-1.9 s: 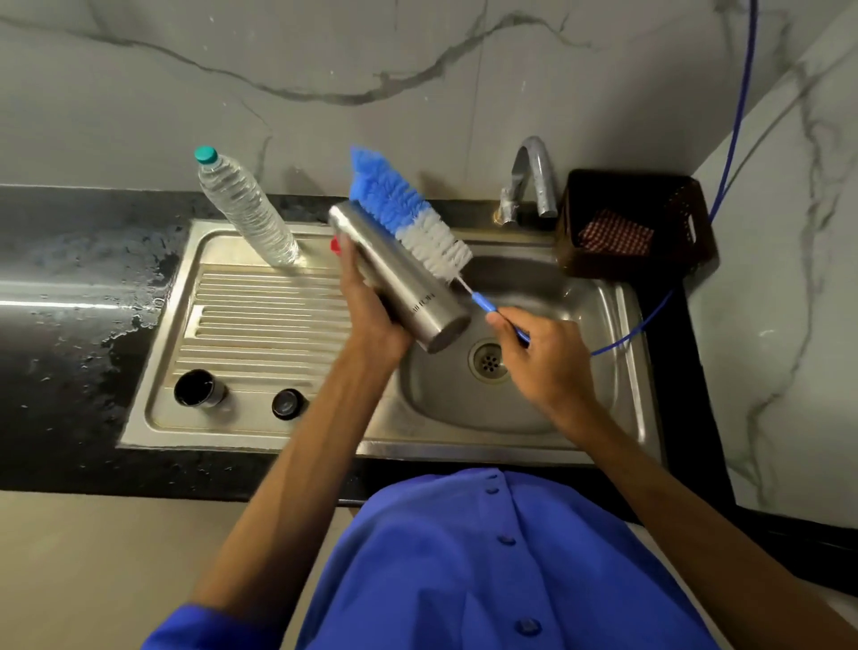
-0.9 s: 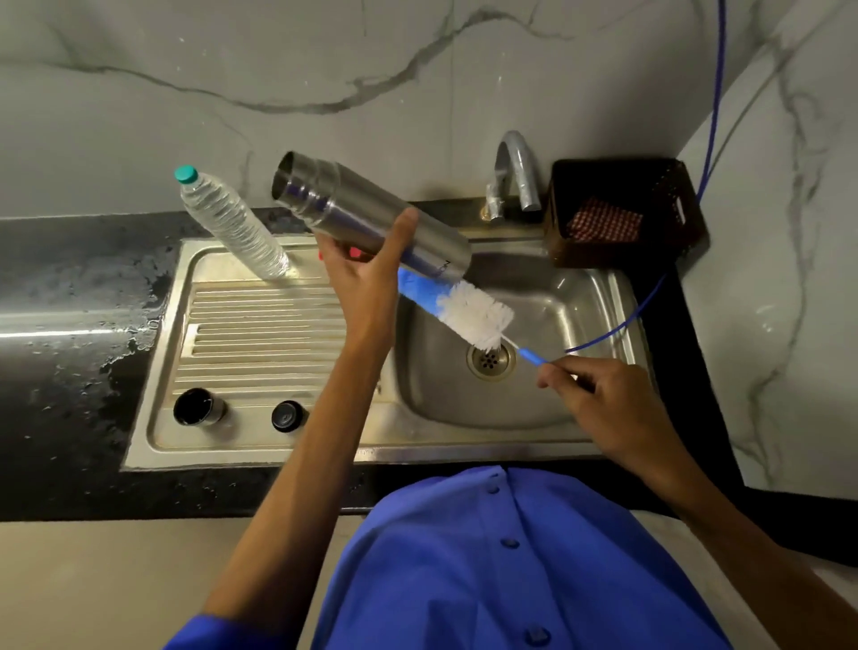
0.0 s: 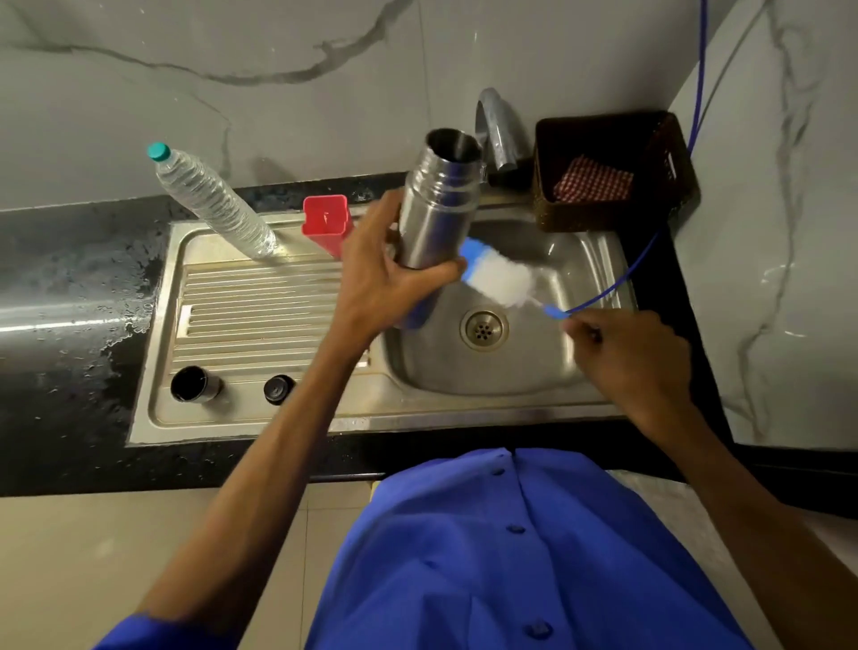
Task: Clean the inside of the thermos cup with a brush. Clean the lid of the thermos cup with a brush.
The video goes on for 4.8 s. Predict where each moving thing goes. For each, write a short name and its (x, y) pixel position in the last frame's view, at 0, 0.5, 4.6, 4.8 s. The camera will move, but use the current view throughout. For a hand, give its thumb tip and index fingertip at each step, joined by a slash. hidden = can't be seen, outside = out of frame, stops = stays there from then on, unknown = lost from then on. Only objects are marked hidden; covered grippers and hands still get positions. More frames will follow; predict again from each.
steel thermos flask: (434, 228) (338, 198) (117, 381) (117, 381)
blue and white bottle brush: (496, 276) (574, 262) (387, 178) (454, 173)
black thermos stopper: (279, 389) (279, 389) (286, 389) (312, 357)
left hand: (460, 260)/(424, 201) (346, 247)/(387, 224) (305, 405)/(290, 377) (334, 358)/(314, 348)
right hand: (574, 313)/(573, 321) (657, 300)/(678, 320) (436, 203)/(467, 193) (547, 144)/(574, 137)

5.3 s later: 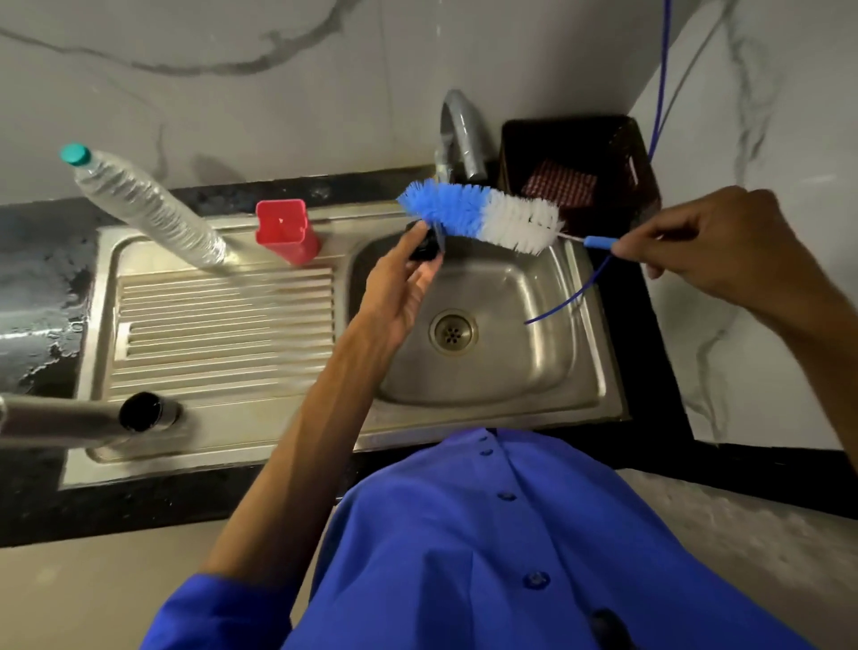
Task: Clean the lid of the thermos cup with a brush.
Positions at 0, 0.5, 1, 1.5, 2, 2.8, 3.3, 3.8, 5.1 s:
blue and white bottle brush: (507, 220) (492, 230) (469, 260) (459, 239) (459, 230) (427, 261) (430, 242) (394, 230) (228, 319)
black thermos stopper: (428, 241) (427, 241) (370, 268) (403, 264) (362, 236) (330, 246) (390, 260) (422, 272) (232, 341)
left hand: (424, 232)/(431, 236) (400, 228)/(428, 244) (360, 243)/(377, 253) (392, 251)/(408, 266) (360, 243)/(373, 249) (337, 244)/(326, 255) (401, 263)/(374, 262) (426, 285)/(396, 269) (244, 341)/(244, 358)
right hand: (618, 245)/(622, 247) (595, 253)/(600, 243) (575, 269)/(581, 264) (558, 267)/(560, 263) (556, 263)/(557, 258) (524, 284)/(527, 284) (521, 280)/(521, 282) (495, 271)/(490, 267) (318, 348)/(337, 347)

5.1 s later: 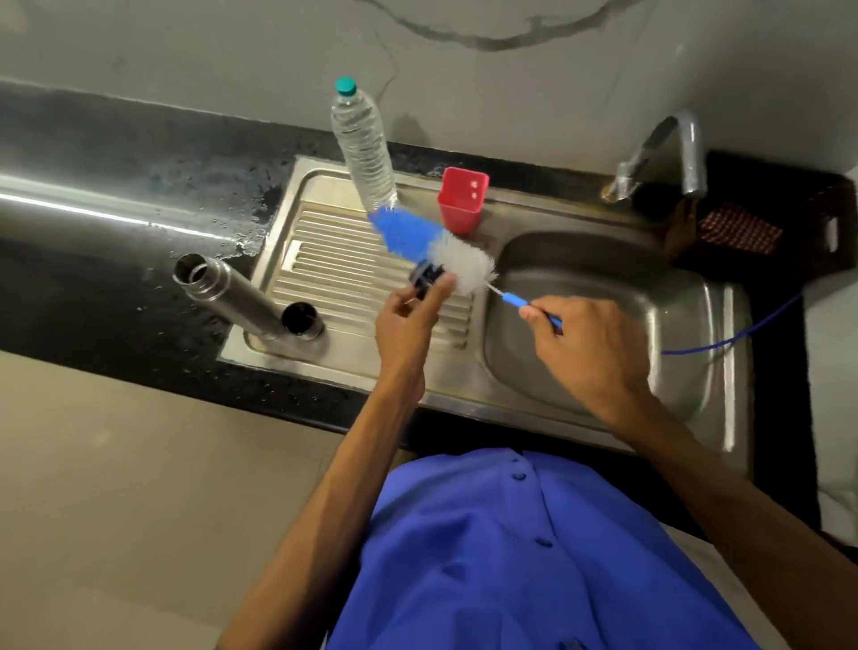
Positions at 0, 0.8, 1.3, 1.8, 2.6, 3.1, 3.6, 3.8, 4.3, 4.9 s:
blue and white bottle brush: (453, 256) (400, 272) (412, 259) (483, 190) (478, 167) (517, 160) (617, 201) (640, 230) (629, 260) (609, 235)
black thermos stopper: (428, 279) (346, 351) stops
steel cup lid with black lining: (303, 320) (303, 320) (299, 314) (321, 284) (380, 239) (423, 237) (492, 223) (540, 233) (536, 231) (502, 206)
left hand: (451, 280)/(432, 296) (356, 367)/(331, 339) (308, 334)/(322, 304) (323, 301)/(326, 283) (392, 236)/(362, 226) (427, 215)/(409, 220) (485, 202)/(511, 226) (546, 208)/(560, 227) (559, 198)/(554, 227) (522, 177)/(521, 197)
right hand: (527, 305)/(533, 310) (463, 322)/(472, 323) (470, 315)/(482, 318) (553, 224)/(573, 231) (536, 156)/(554, 155) (586, 148)/(617, 162) (742, 209)/(736, 222) (771, 252)/(778, 263) (726, 299)/(721, 329) (697, 278)/(693, 314)

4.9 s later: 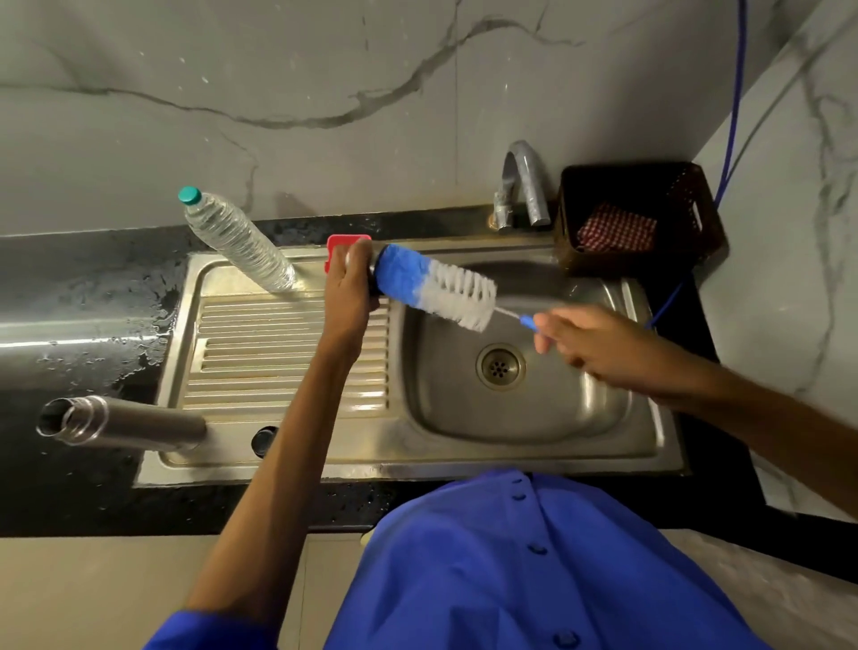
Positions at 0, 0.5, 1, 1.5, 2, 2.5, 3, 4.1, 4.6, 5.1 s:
blue and white bottle brush: (448, 291) (469, 283) (507, 292) (485, 307) (500, 272) (505, 293) (509, 286) (471, 285) (478, 335) (469, 313)
steel cup lid with black lining: (371, 269) (384, 271) (445, 303) (422, 259) (434, 287) (457, 280) (491, 324) (447, 320) (384, 298) (397, 296)
left hand: (369, 246)/(379, 262) (381, 246)/(401, 280) (477, 303)/(462, 294) (457, 273)/(416, 243) (463, 271)/(432, 283) (477, 287)/(442, 281) (519, 345)/(492, 316) (457, 302)/(463, 308) (368, 277)/(383, 288) (381, 268)/(396, 277)
right hand: (536, 315)/(546, 348) (570, 304)/(585, 280) (585, 318)/(598, 326) (563, 325)/(572, 333) (579, 317)/(590, 325) (573, 334)/(585, 339) (569, 333)/(583, 343) (546, 337)/(544, 347) (557, 398)/(555, 393) (561, 372)/(557, 362)

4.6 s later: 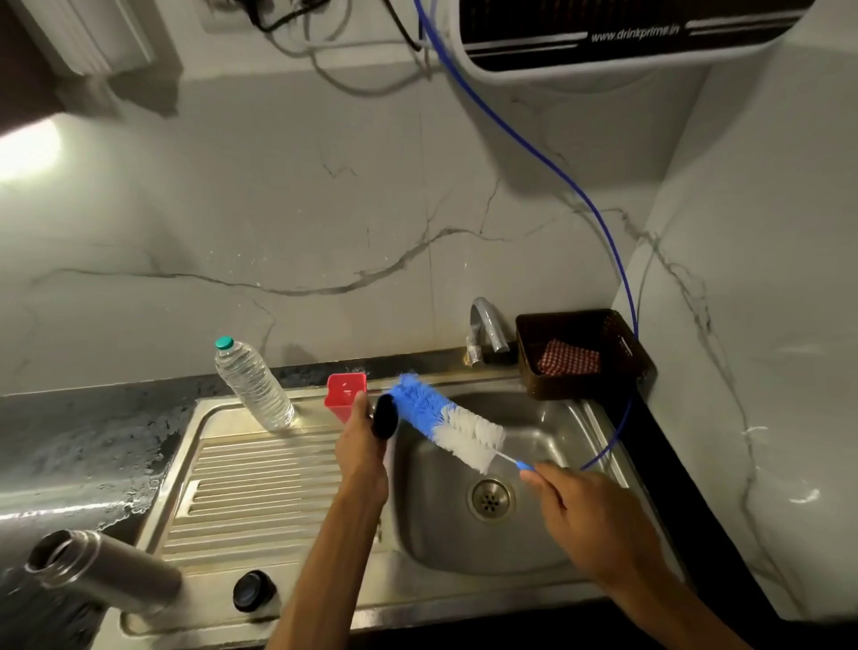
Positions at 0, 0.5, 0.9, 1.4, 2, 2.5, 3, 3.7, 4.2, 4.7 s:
blue and white bottle brush: (461, 432) (456, 415) (462, 434) (463, 422) (463, 420) (488, 432) (423, 451) (363, 460) (374, 429) (377, 378)
steel cup lid with black lining: (381, 415) (393, 413) (354, 401) (405, 374) (340, 385) (342, 451) (256, 572) (186, 616) (206, 585) (207, 584)
left hand: (369, 396)/(379, 408) (379, 388)/(391, 398) (349, 373)/(357, 393) (403, 363)/(407, 356) (343, 360)/(340, 379) (353, 448)/(330, 449) (256, 569)/(253, 565) (197, 633)/(166, 600) (194, 612)/(185, 565) (146, 639)/(128, 626)
right hand: (531, 478)/(531, 480) (529, 452)/(527, 450) (539, 477)/(541, 468) (542, 443)/(544, 483) (541, 435)/(536, 465) (541, 439)/(557, 463) (460, 463)/(470, 485) (354, 488)/(364, 501) (346, 462)/(359, 455) (360, 374)/(369, 372)

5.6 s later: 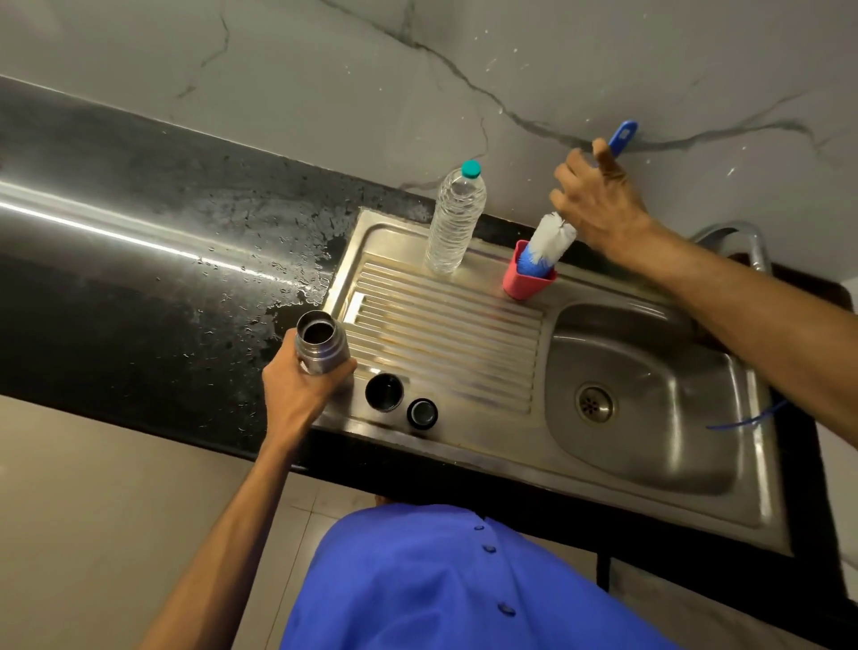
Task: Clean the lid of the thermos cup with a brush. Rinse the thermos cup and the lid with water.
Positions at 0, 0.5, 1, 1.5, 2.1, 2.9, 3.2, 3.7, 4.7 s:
steel thermos flask: (323, 352) (398, 309) (469, 328) (663, 388) (736, 383) (687, 359) (696, 353) (694, 356) (700, 345)
left hand: (357, 366)/(324, 342) (433, 330)/(402, 302) (513, 350)/(478, 319) (695, 388)/(662, 349) (689, 318)/(721, 289) (720, 336)/(676, 338) (727, 384)/(668, 365) (713, 393)/(669, 353) (734, 368)/(685, 333)

